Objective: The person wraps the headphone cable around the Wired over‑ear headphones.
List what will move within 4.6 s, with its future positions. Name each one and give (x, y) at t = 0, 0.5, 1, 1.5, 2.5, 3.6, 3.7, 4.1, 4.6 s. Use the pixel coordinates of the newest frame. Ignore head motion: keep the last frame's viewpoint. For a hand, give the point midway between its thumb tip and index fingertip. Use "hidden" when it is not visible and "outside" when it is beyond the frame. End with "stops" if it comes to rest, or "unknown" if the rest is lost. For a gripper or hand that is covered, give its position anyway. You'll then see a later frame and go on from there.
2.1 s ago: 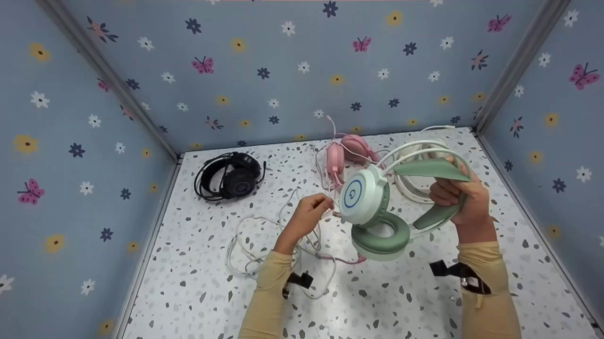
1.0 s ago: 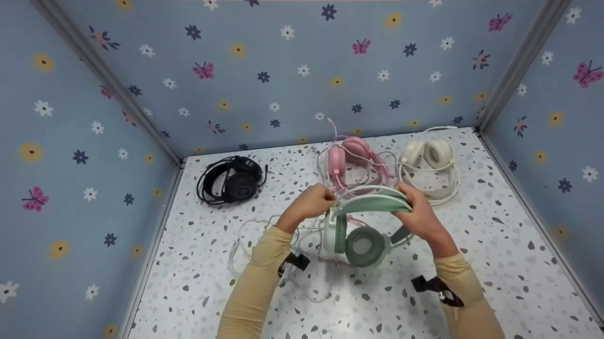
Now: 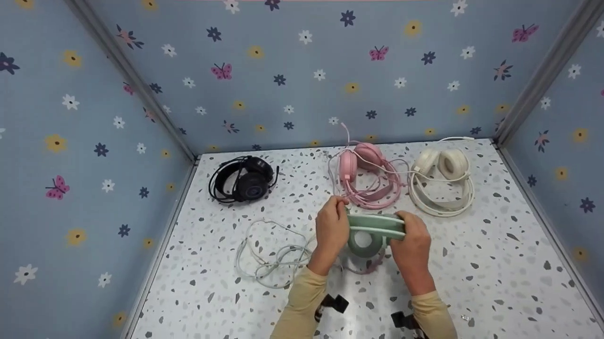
mint green wired headphones: (370, 232) (372, 240) (372, 231) (373, 217) (390, 204) (364, 234) (363, 232) (364, 218) (365, 208)
left hand: (339, 198) (346, 208) (349, 230) (362, 258) (324, 257) (325, 206) (327, 206) (325, 204) (327, 219)
right hand: (391, 216) (394, 227) (410, 226) (414, 215) (425, 210) (392, 214) (394, 211) (398, 199) (404, 200)

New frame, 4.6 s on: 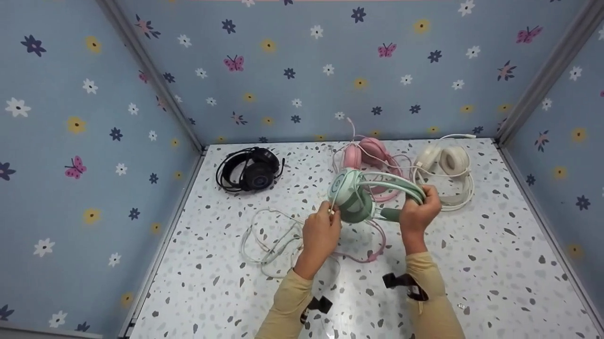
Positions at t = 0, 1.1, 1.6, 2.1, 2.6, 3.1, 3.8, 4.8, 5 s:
mint green wired headphones: (370, 196) (385, 178) (387, 195) (378, 229) (372, 233) (368, 210) (379, 184) (381, 216) (397, 209)
left hand: (333, 207) (373, 261) (347, 250) (345, 222) (322, 207) (333, 185) (358, 210) (333, 220) (324, 223)
right hand: (407, 189) (422, 188) (432, 193) (417, 196) (405, 201) (396, 193) (420, 189) (423, 193) (437, 190)

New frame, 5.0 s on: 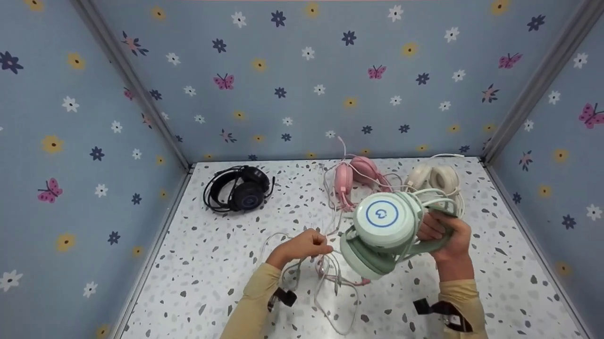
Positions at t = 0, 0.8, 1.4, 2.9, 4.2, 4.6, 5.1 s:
mint green wired headphones: (392, 233) (373, 259) (367, 236) (375, 223) (380, 232) stops
left hand: (317, 246) (317, 209) (329, 215) (350, 238) (314, 232) (312, 248) (335, 241)
right hand: (431, 214) (407, 225) (399, 216) (408, 226) (413, 233) stops

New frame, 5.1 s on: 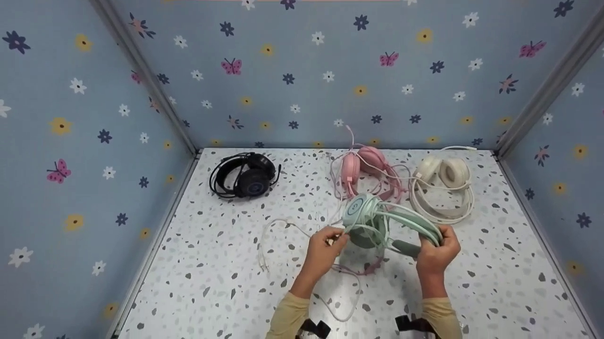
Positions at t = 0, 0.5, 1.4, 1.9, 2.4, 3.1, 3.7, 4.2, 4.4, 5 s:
mint green wired headphones: (385, 224) (400, 220) (376, 206) (369, 239) (352, 252) (354, 239) (361, 243) (332, 227) (320, 213) (296, 182)
left hand: (339, 231) (317, 228) (355, 266) (337, 244) (318, 227) (334, 204) (338, 223) (303, 206) (292, 198) (270, 183)
right hand: (419, 226) (434, 227) (411, 222) (400, 223) (385, 228) (390, 224) (385, 215) (351, 207) (358, 204) (358, 240)

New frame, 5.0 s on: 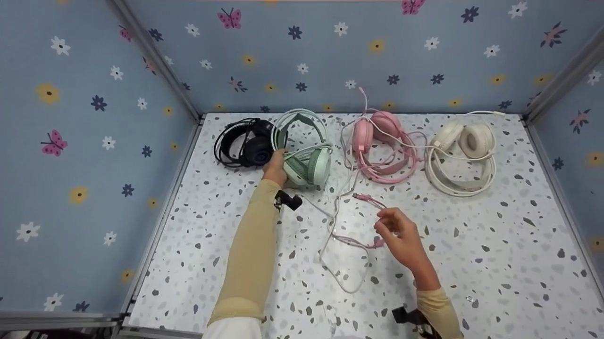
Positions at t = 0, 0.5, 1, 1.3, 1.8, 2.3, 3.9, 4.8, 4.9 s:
pink wired headphones: (383, 146) (383, 146) (383, 146) (383, 146) (383, 146) (383, 146) (385, 150) (407, 171) (413, 165)
left hand: (277, 151) (282, 145) (288, 142) (293, 143) (284, 156) (299, 224) (347, 253) (350, 260) (349, 260)
right hand: (370, 216) (367, 224) (365, 230) (363, 231) (368, 230) (370, 233) (386, 170) (423, 134) (430, 128)

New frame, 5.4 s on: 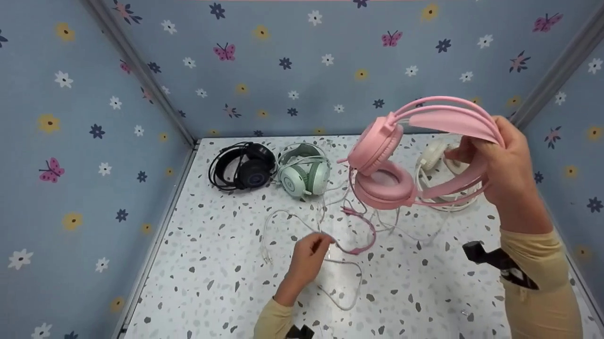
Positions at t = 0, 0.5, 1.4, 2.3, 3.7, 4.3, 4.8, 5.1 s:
pink wired headphones: (417, 155) (414, 157) (392, 209) (386, 215) (366, 196) (363, 194) (390, 187) (425, 175)
left hand: (327, 237) (337, 196) (337, 216) (343, 202) (337, 180) (334, 213) (323, 217) (327, 212)
right hand: (461, 127) (469, 135) (427, 173) (416, 189) (391, 195) (403, 200) (430, 201) (469, 202)

